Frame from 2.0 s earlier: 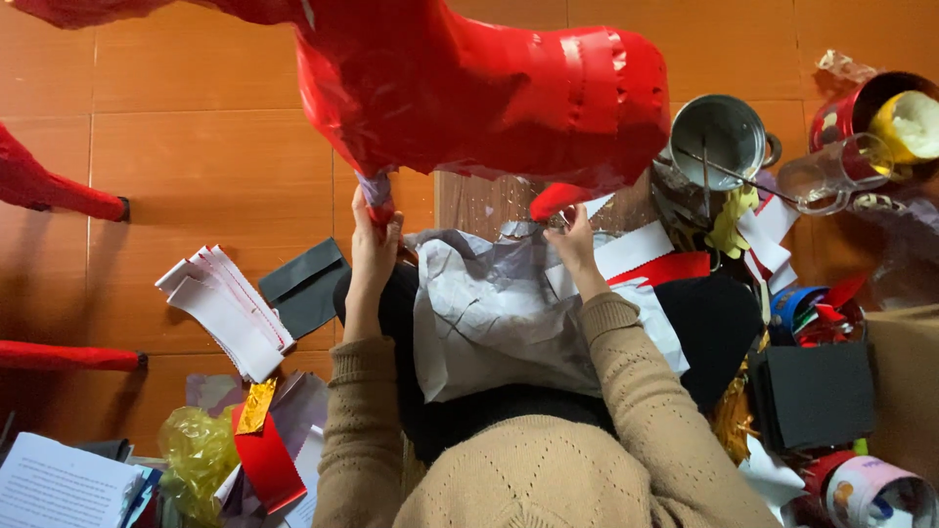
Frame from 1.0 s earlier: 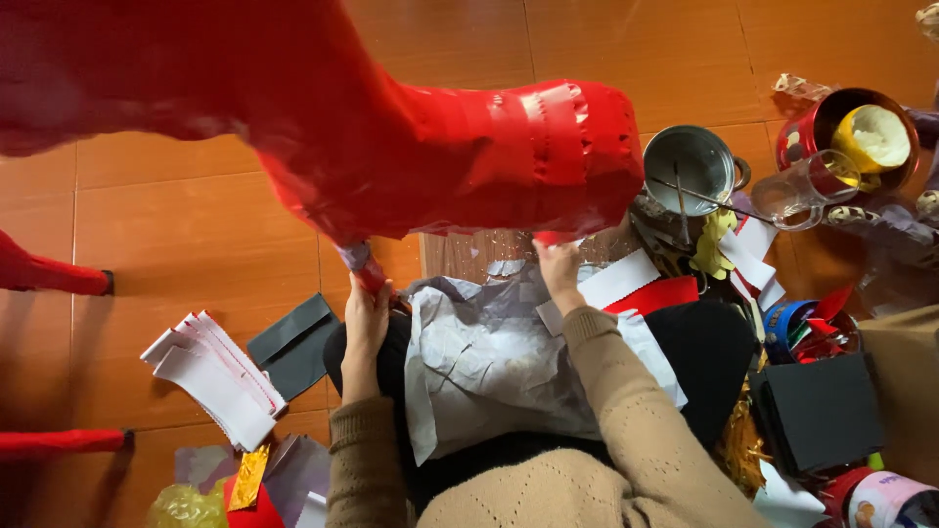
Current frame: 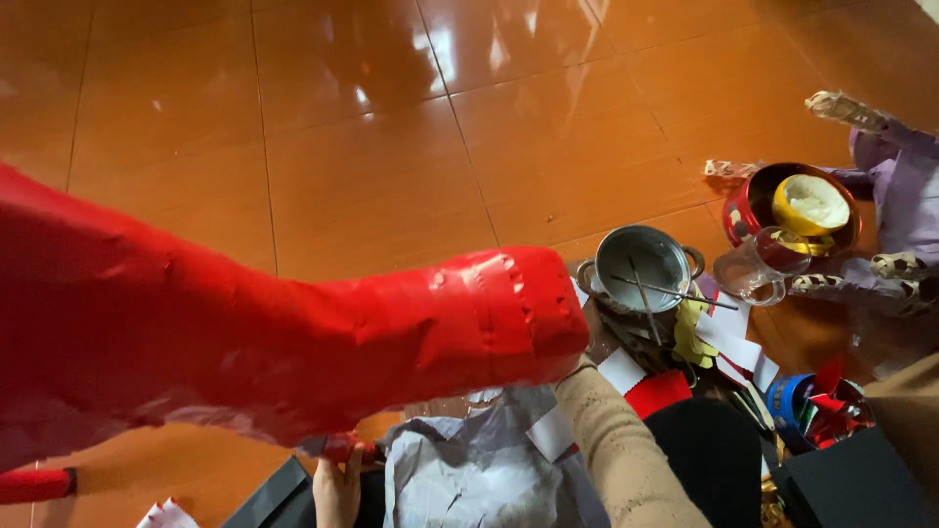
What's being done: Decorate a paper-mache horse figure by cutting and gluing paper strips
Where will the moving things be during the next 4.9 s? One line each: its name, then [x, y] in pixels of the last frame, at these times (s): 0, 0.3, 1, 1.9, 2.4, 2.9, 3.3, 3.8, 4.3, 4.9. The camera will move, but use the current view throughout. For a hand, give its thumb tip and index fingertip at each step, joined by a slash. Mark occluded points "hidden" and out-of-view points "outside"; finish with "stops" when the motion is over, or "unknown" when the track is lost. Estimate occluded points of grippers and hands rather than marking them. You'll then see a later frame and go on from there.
red paper-mache horse with grey belly: [345, 349] [352, 339] [429, 301] [421, 306] [402, 322] [396, 373] stops
short paper strip, white on one side and red on the other: [558, 333] [558, 333] [558, 333] [558, 333] [558, 333] [558, 333] [558, 333] [558, 328] [510, 447] [486, 399]
thin glue stick: [644, 298] [644, 298] [644, 298] [644, 298] [644, 298] [644, 298] [644, 298] [636, 304] [634, 304] [637, 332]
left hand: [359, 446]/[347, 436] [360, 444]/[344, 437] [370, 451]/[348, 438] [368, 457]/[350, 457] [371, 469]/[331, 450] [534, 489]/[529, 471] [572, 377]/[572, 371] [556, 358]/[549, 351] [493, 436]/[495, 422] [483, 405]/[483, 401]
right hand: [553, 275]/[554, 262] [555, 293]/[555, 273] [502, 395]/[522, 357] [504, 383]/[522, 354] [607, 405]/[605, 397] [592, 398]/[582, 395] [656, 361]/[677, 339] [668, 321]/[640, 314] [650, 356]/[649, 331] [649, 353]/[638, 354]

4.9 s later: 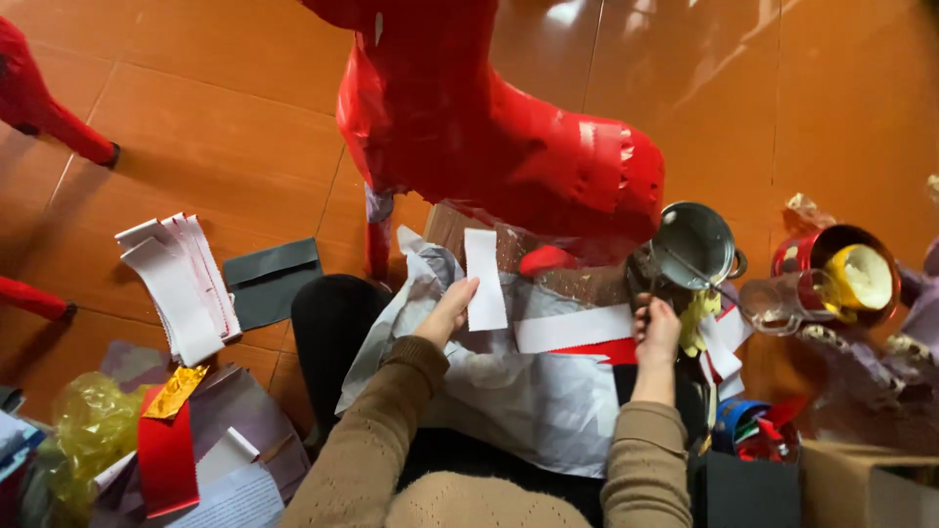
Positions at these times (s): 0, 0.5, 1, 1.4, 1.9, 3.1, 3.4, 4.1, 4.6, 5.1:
short paper strip, white on one side and red on the other: [484, 279] [487, 285] [480, 282] [480, 281] [477, 270] [459, 310] [446, 240] [379, 208] [384, 222] [336, 201]
thin glue stick: [651, 282] [528, 322] [486, 277] [511, 298] [520, 345] [661, 282] stops
left hand: [484, 276]/[483, 276] [481, 279]/[483, 282] [488, 293]/[486, 283] [474, 270]/[479, 270] [462, 259]/[481, 261] [435, 297]/[434, 339] [346, 270]/[383, 275] [400, 221]/[362, 194] [399, 213]/[383, 213] [392, 229]/[379, 220]
right hand: [655, 299]/[644, 295] [563, 363]/[554, 362] [492, 305]/[493, 287] [531, 348]/[525, 324] [535, 397]/[526, 370] [450, 320]/[413, 278] [418, 248]/[419, 244] [389, 218]/[387, 205] [411, 201]/[409, 205] [361, 216]/[376, 205]

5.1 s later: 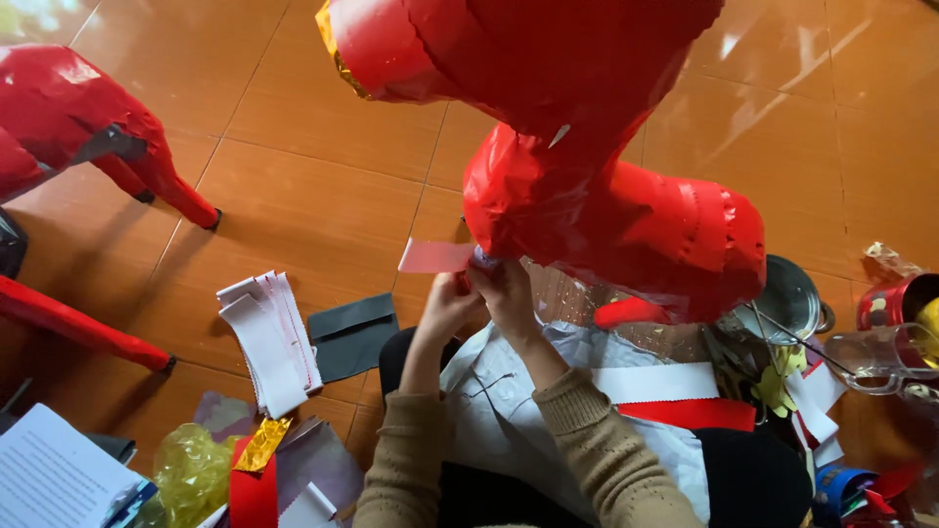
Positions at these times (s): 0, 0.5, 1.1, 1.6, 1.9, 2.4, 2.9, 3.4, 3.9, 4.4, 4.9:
red paper-mache horse with grey belly: [609, 227] [609, 227] [609, 227] [609, 227] [609, 227] [609, 227] [587, 219] [565, 202] [569, 213] [567, 216] [551, 227]
short paper strip, white on one side and red on the other: [443, 258] [478, 292] [494, 273] [480, 271] [476, 271] [478, 270] [478, 270] [478, 270] [478, 270] [458, 277] [437, 287]
left hand: [491, 283]/[479, 274] [478, 315]/[475, 314] [502, 284]/[478, 262] [496, 271]/[483, 268] [492, 278]/[479, 277] [475, 311]/[475, 239] [507, 290]/[498, 278] [484, 250]/[468, 257] [464, 295]/[429, 236] [468, 306]/[453, 288] [454, 307]/[433, 281]
right hand: [467, 271]/[479, 261] [473, 313]/[500, 284] [504, 279]/[506, 285] [483, 291]/[493, 257] [469, 266]/[480, 252] [464, 291]/[466, 276] [436, 286]/[458, 256] [418, 280]/[442, 246] [512, 353]/[513, 332] [592, 321]/[609, 298] [576, 326]/[588, 302]

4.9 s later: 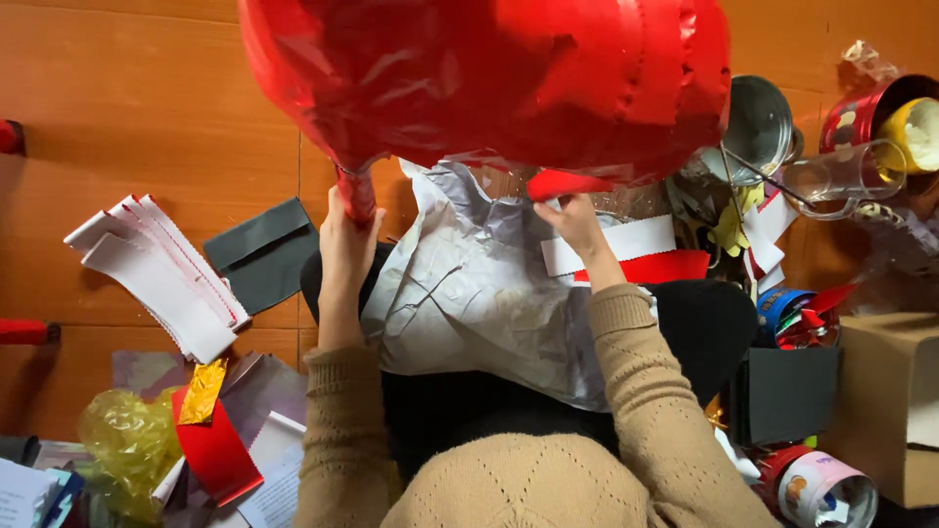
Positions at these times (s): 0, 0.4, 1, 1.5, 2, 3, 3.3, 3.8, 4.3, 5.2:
red paper-mache horse with grey belly: [491, 81] [491, 73] [480, 74] [454, 73] outside [462, 20] stops
short paper strip, white on one side and red on the other: [357, 191] [357, 193] [346, 189] [344, 187] outside outside stops
large crumpled white paper sheet: [477, 293] [477, 293] [477, 293] [477, 293] [477, 293] [478, 295] [475, 302] [458, 314] [474, 299] [524, 313]
left hand: [385, 211]/[350, 184] [383, 217]/[348, 185] [378, 219]/[346, 187] [386, 223]/[331, 188] [289, 126]/[192, 42] [411, 313]/[397, 281] [349, 317]/[334, 285] [337, 360]/[324, 332] [424, 319]/[406, 289] [417, 259]/[400, 241]
right hand: [535, 201]/[545, 171] [525, 201]/[538, 181] [538, 203]/[547, 192] [528, 210]/[538, 195] [518, 210]/[524, 189] [530, 387]/[522, 339] [556, 412]/[554, 360] [460, 366]/[435, 332] [426, 359]/[411, 326] [676, 327]/[670, 319]

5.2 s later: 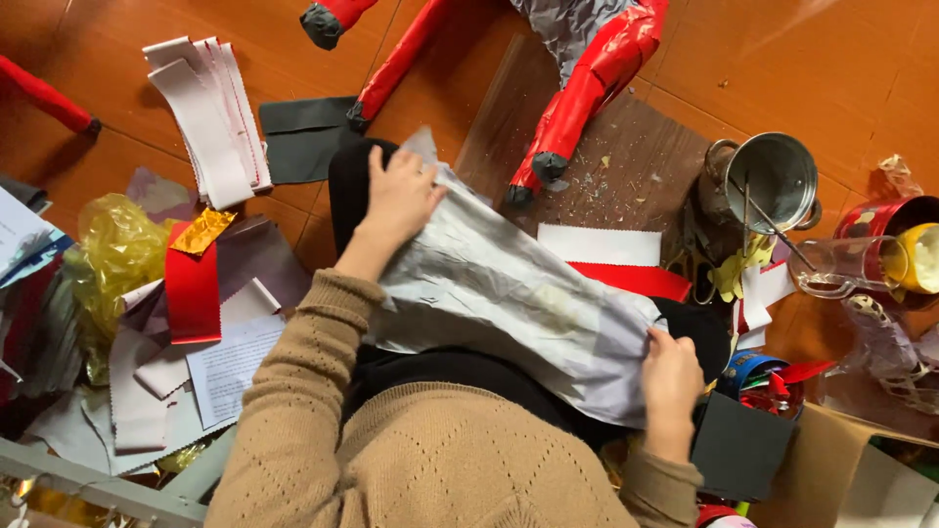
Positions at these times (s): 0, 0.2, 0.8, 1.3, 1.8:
large crumpled white paper sheet: [514, 293] [516, 291] [480, 261] [444, 263] [485, 274]
white sheet with printed text: [18, 232] [18, 232] [18, 232] [18, 232] outside
left hand: [441, 191]/[432, 168] [444, 206]/[439, 173] [440, 172]/[426, 162] [56, 213]/[95, 225] [36, 228]/[53, 222]
right hand: [651, 342]/[647, 335] [635, 331]/[646, 313] [458, 312]/[453, 273] [512, 280]/[518, 280] [487, 306]/[482, 285]

